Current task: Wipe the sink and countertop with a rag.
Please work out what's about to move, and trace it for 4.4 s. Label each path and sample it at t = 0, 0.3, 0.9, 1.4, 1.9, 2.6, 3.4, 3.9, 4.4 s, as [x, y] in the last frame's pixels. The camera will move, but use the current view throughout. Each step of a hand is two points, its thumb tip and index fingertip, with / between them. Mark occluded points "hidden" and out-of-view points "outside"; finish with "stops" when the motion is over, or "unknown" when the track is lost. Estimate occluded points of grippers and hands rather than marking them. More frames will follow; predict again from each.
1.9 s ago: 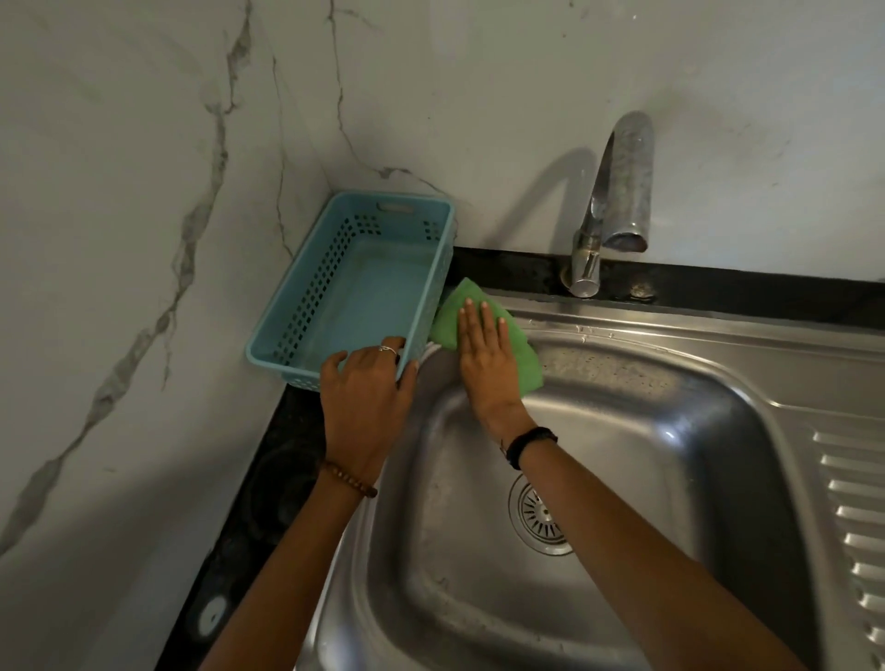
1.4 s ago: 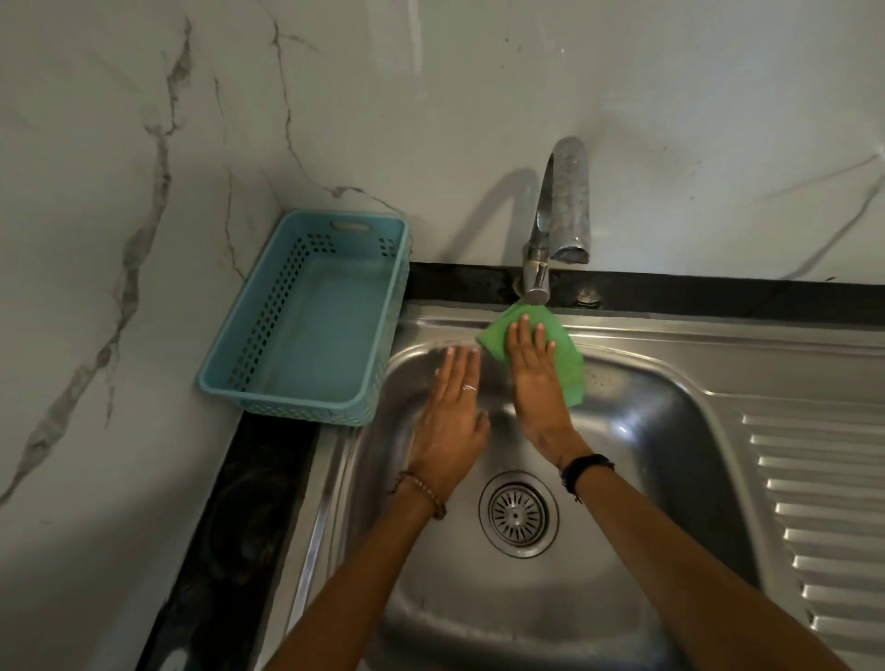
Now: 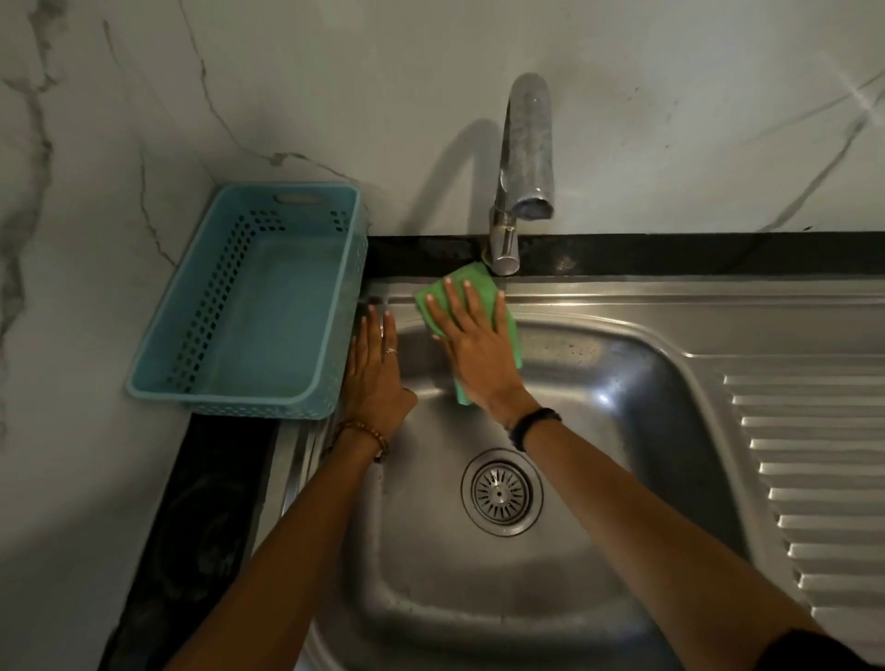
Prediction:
green cleaning rag: [469, 322] [564, 321] [622, 339] [762, 379] [858, 540] [867, 465] outside [769, 382] [690, 329]
left hand: [400, 385]/[380, 307] [396, 383]/[379, 307] [533, 373]/[558, 311] [703, 400]/[706, 395] [821, 426]/[836, 453] [884, 456]/[821, 399] [724, 391]/[712, 367] [606, 345]/[618, 289] [584, 356]/[604, 296]
right hand: [452, 337]/[432, 291] [566, 343]/[532, 292] [609, 352]/[616, 294] [810, 340]/[756, 333] outside/[782, 424] outside/[820, 400] outside [746, 367]/[746, 310] [645, 314]/[641, 271]

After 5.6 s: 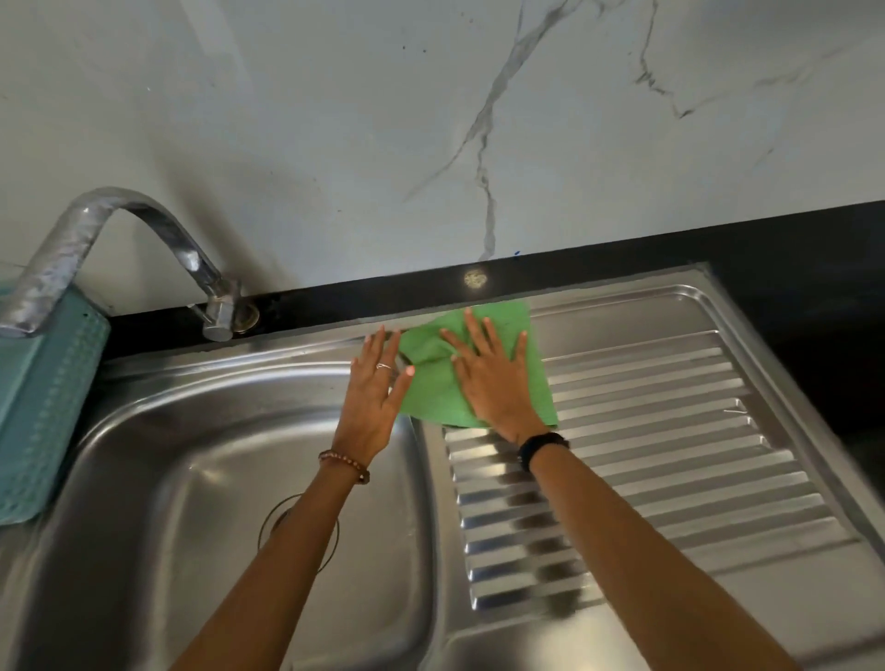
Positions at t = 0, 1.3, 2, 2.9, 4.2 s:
green cleaning rag: [476, 367] [668, 364] [707, 339] [737, 398] [489, 447]
left hand: [408, 368]/[391, 325] [587, 390]/[550, 340] [615, 382]/[597, 342] [622, 416]/[592, 361] [493, 484]/[437, 440]
right hand: [455, 356]/[446, 327] [647, 349]/[636, 317] [701, 326]/[701, 297] [718, 385]/[715, 349] [469, 447]/[454, 407]

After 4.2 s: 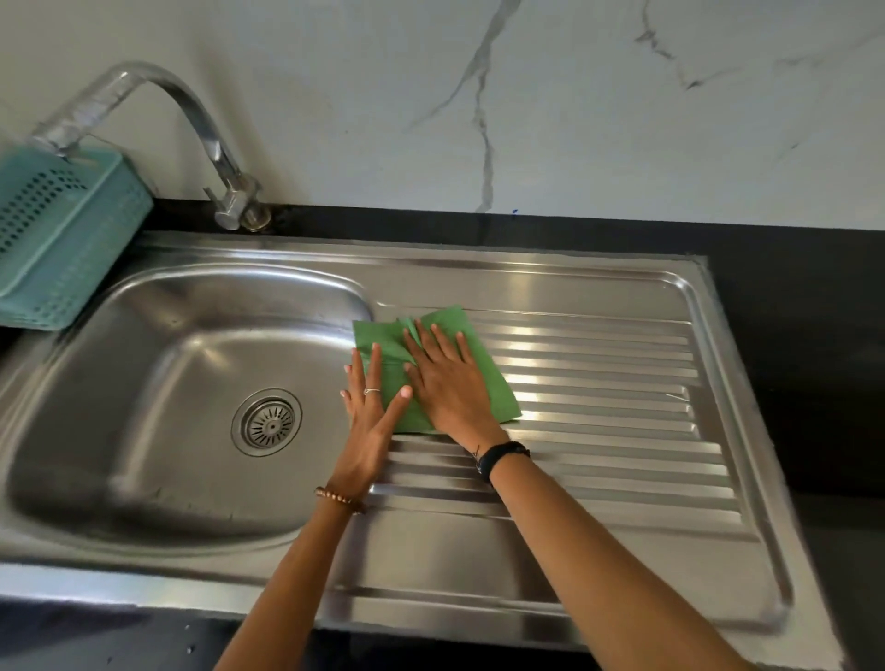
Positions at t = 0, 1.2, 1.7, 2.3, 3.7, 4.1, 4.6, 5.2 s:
green cleaning rag: [429, 371] [655, 394] [427, 382] [455, 419] [520, 428] [402, 434] [589, 477] [727, 533]
left hand: [409, 389]/[374, 343] [439, 466]/[397, 393] [404, 464]/[343, 407] [425, 490]/[366, 423] [414, 510]/[348, 455] [413, 510]/[329, 459] [508, 539]/[448, 464] [554, 546]/[532, 479]
right hand: [408, 364]/[407, 329] [643, 371]/[661, 346] [404, 366]/[416, 336] [432, 411]/[433, 375] [498, 413]/[507, 382] [365, 445]/[357, 410] [571, 466]/[566, 423] [711, 518]/[736, 473]

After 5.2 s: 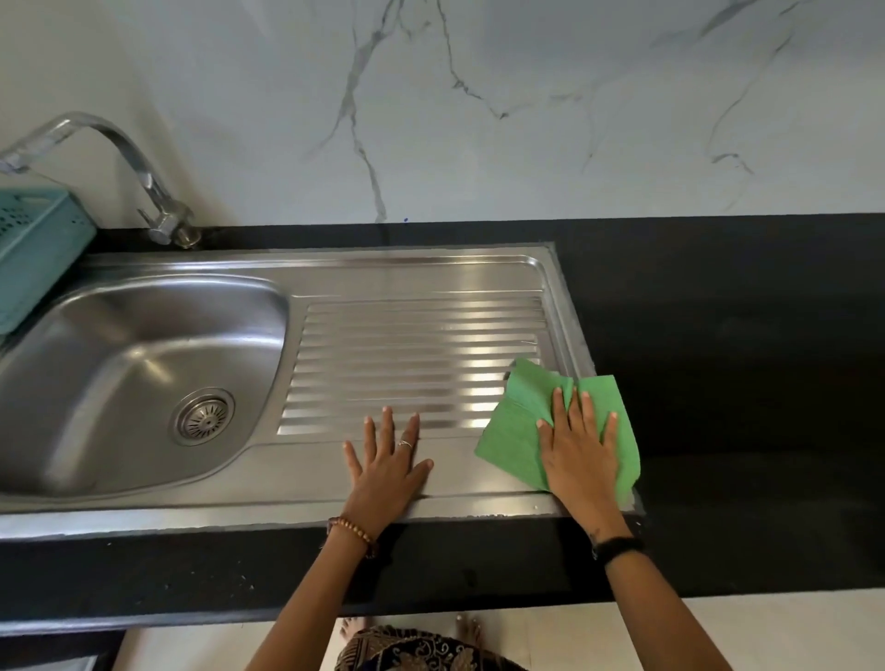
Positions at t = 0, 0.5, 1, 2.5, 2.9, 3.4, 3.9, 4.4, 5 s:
green cleaning rag: [560, 430] [548, 360] [551, 421] [531, 417] [466, 429] [302, 443] [541, 440] [552, 459] [466, 473]
left hand: [427, 456]/[409, 407] [426, 457]/[398, 408] [377, 453]/[334, 403] [314, 488]/[294, 437] [315, 495]/[292, 431] [306, 510]/[239, 418] [339, 546]/[355, 460] [349, 510]/[330, 453] [241, 514]/[227, 459]
right hand: [545, 419]/[564, 385] [532, 350]/[550, 324] [533, 403]/[555, 374] [526, 410]/[532, 382] [445, 417]/[457, 384] [291, 453]/[265, 423] [557, 453]/[520, 401] [571, 476]/[552, 434] [451, 476]/[449, 436]

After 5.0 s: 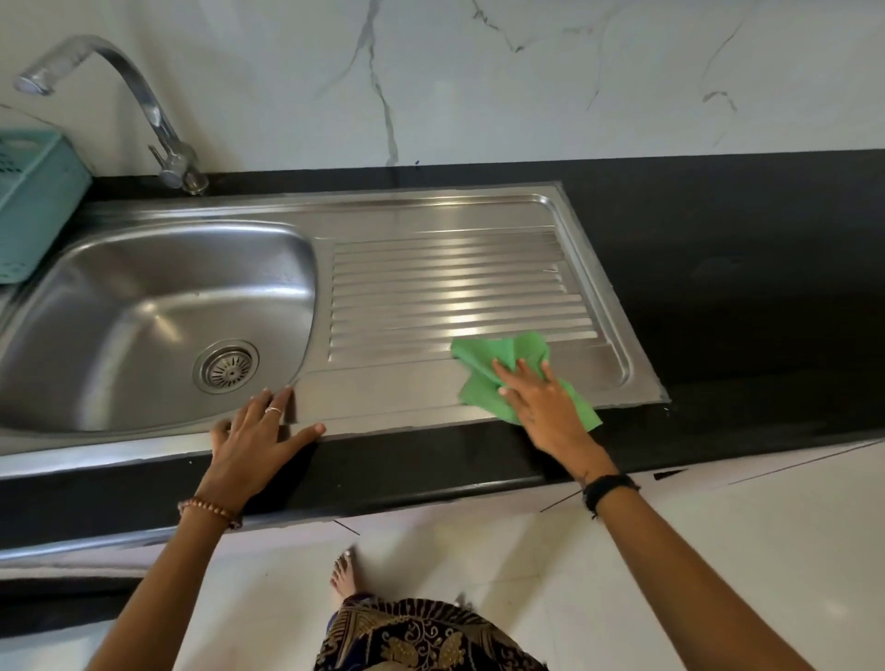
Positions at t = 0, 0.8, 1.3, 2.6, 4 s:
green cleaning rag: [517, 379] [351, 387] [286, 406] [14, 441] outside
left hand: [320, 424]/[286, 385] [236, 426]/[236, 398] [152, 438]/[146, 397] outside outside
right hand: [504, 382]/[498, 350] [340, 395]/[333, 357] [282, 416]/[259, 397] outside outside/[3, 342]

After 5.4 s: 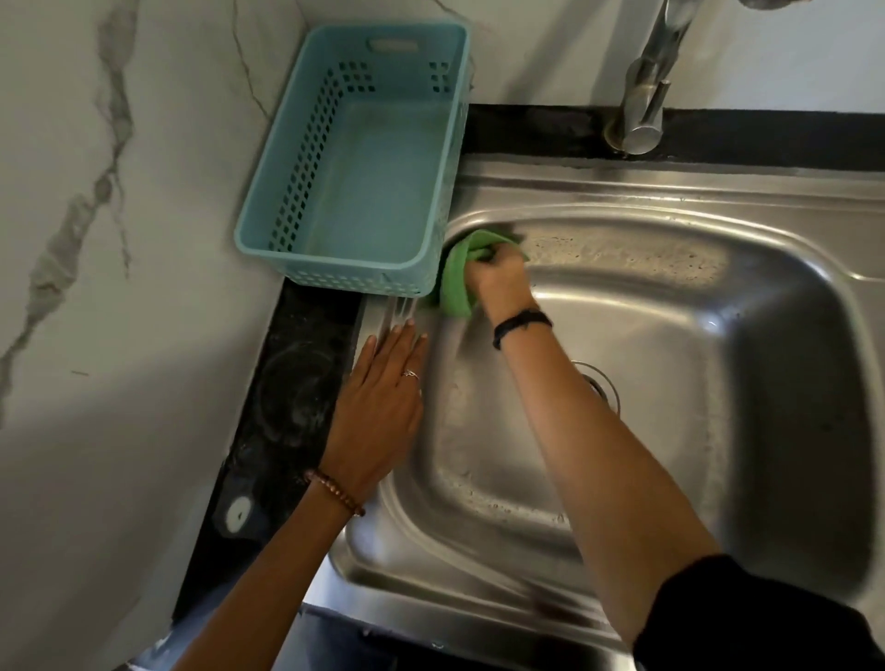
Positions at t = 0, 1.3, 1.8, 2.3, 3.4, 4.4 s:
green cleaning rag: [470, 267] [535, 224] [677, 232] [690, 246] [745, 263] [775, 381]
left hand: [407, 386]/[411, 341] [432, 413]/[422, 333] [439, 402]/[428, 321] [448, 382]/[431, 310] [543, 288]/[553, 208] [558, 294]/[556, 207]
right hand: [478, 254]/[469, 241] [530, 191]/[524, 201] [687, 197]/[677, 213] [730, 208]/[693, 216] [741, 312]/[752, 241] [766, 415]/[760, 397]

